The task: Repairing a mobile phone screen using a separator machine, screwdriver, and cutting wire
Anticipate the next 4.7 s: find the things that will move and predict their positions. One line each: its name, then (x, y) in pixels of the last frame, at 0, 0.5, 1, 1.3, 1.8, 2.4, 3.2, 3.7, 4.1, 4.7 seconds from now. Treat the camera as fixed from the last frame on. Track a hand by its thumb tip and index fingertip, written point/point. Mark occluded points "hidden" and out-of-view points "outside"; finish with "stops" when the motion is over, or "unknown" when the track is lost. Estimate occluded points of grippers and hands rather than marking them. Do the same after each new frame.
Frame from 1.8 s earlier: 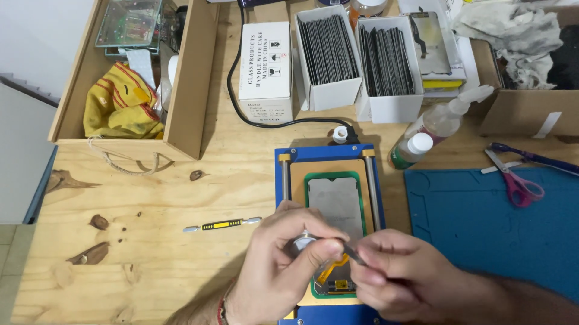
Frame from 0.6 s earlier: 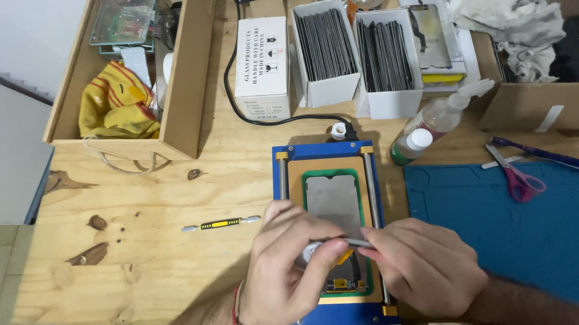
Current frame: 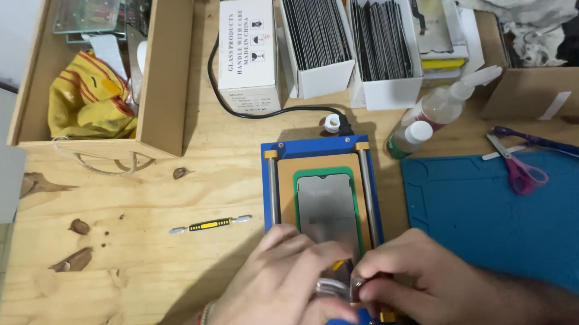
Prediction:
small round spool of cutting wire: (331, 289) (286, 231) (238, 212) (229, 219) (233, 215) (226, 181) (232, 202) (232, 202) (235, 210) (223, 238)
thin metal screwdriver rod: (358, 283) (410, 201) (418, 208) (422, 212) (427, 216) hidden hidden hidden (491, 230) (426, 212)
left hand: (352, 305)/(343, 256) (296, 243)/(302, 222) (247, 210)/(257, 203) (233, 219)/(256, 212) (266, 222)/(257, 201) (230, 171)/(249, 190) (256, 192)/(254, 202) (254, 190)/(253, 203) (257, 198)/(253, 212) (238, 223)/(239, 232)
right hand: (362, 291)/(362, 298) (397, 206)/(390, 207) (391, 204)/(387, 199) (405, 196)/(398, 190) (423, 201)/(416, 195) (456, 208)/(459, 232) (470, 218)/(459, 216) (467, 216)/(467, 222) (459, 210)/(477, 237) (413, 194)/(409, 197)

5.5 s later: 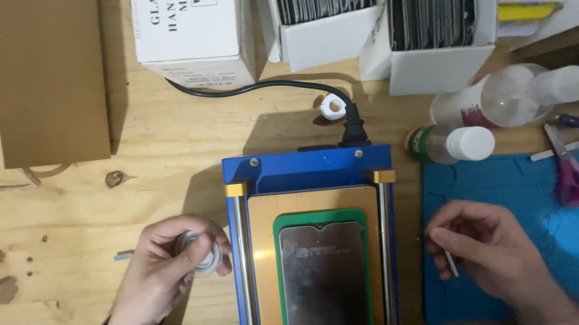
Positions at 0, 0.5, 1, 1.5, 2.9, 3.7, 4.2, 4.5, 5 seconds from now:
small round spool of cutting wire: (199, 254) (183, 266) (189, 263) (189, 261) (187, 310) (206, 272) (204, 293) (195, 312) outside
thin metal screwdriver rod: (449, 258) (461, 247) (446, 275) (436, 291) hidden (452, 320) (480, 286) (461, 270) (434, 277)
left hand: (208, 242)/(219, 244) (194, 250)/(201, 251) (194, 245)/(204, 250) (190, 244)/(205, 249) (183, 279)/(198, 292) (215, 258)/(220, 247) (210, 266)/(215, 280) (198, 281)/(205, 297) (171, 302)/(182, 314)
right hand: (432, 230)/(430, 236) (441, 214)/(436, 224) (427, 246)/(424, 254) (425, 265)/(421, 270) (404, 271)/(409, 281) (436, 292)/(437, 303) (456, 244)/(461, 261) (435, 234)/(445, 249) (399, 243)/(409, 253)

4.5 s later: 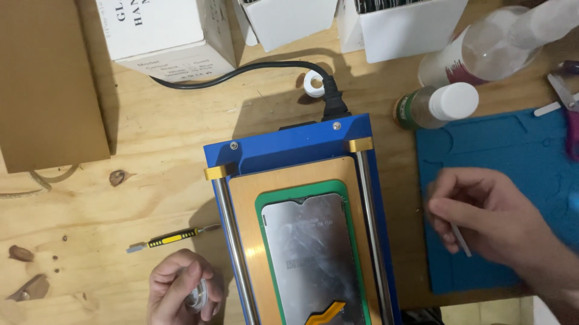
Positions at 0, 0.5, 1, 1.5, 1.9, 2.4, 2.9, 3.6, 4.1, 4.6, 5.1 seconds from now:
small round spool of cutting wire: (196, 293) (183, 311) (185, 292) (184, 274) (196, 262) (195, 244) (192, 253) (206, 286) (210, 313) outside (190, 314)
thin metal screwdriver rod: (459, 237) (425, 244) (425, 253) (452, 273) (467, 284) (472, 304) (475, 300) (481, 238) (446, 214) (434, 227) (426, 248)
left hand: (196, 265)/(206, 280) (178, 287)/(190, 298) (179, 269)/(192, 276) (179, 253)/(193, 262) (198, 245)/(210, 244) (217, 250)/(214, 231) (202, 235)/(215, 240) (207, 259)/(222, 267) (208, 286)/(222, 294) (209, 304)/(225, 312) (185, 292)/(201, 300)
right hand: (431, 203)/(442, 217) (388, 214)/(401, 223) (392, 226)/(403, 235) (424, 241)/(431, 255) (443, 250)/(446, 264) (449, 270)/(453, 281) (460, 267)/(458, 275) (473, 216)/(464, 209) (430, 194)/(428, 197) (404, 200)/(409, 209) (395, 220)/(403, 231)

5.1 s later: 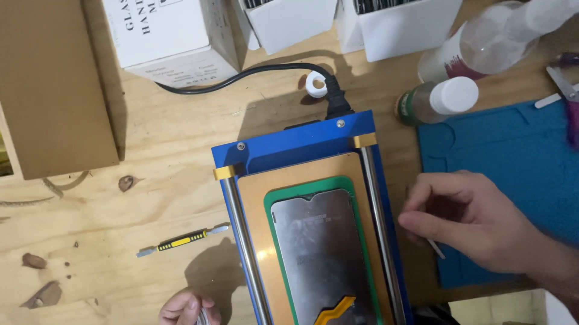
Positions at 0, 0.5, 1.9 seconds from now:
small round spool of cutting wire: (201, 319) (197, 311) (207, 292)
thin metal screwdriver rod: (433, 245) (447, 260) (469, 292)
left hand: (195, 297)/(210, 305) (191, 287)/(207, 296) (203, 266)/(219, 274)
right hand: (401, 218)/(410, 229) (417, 232)/(425, 246) (444, 259)/(447, 272)

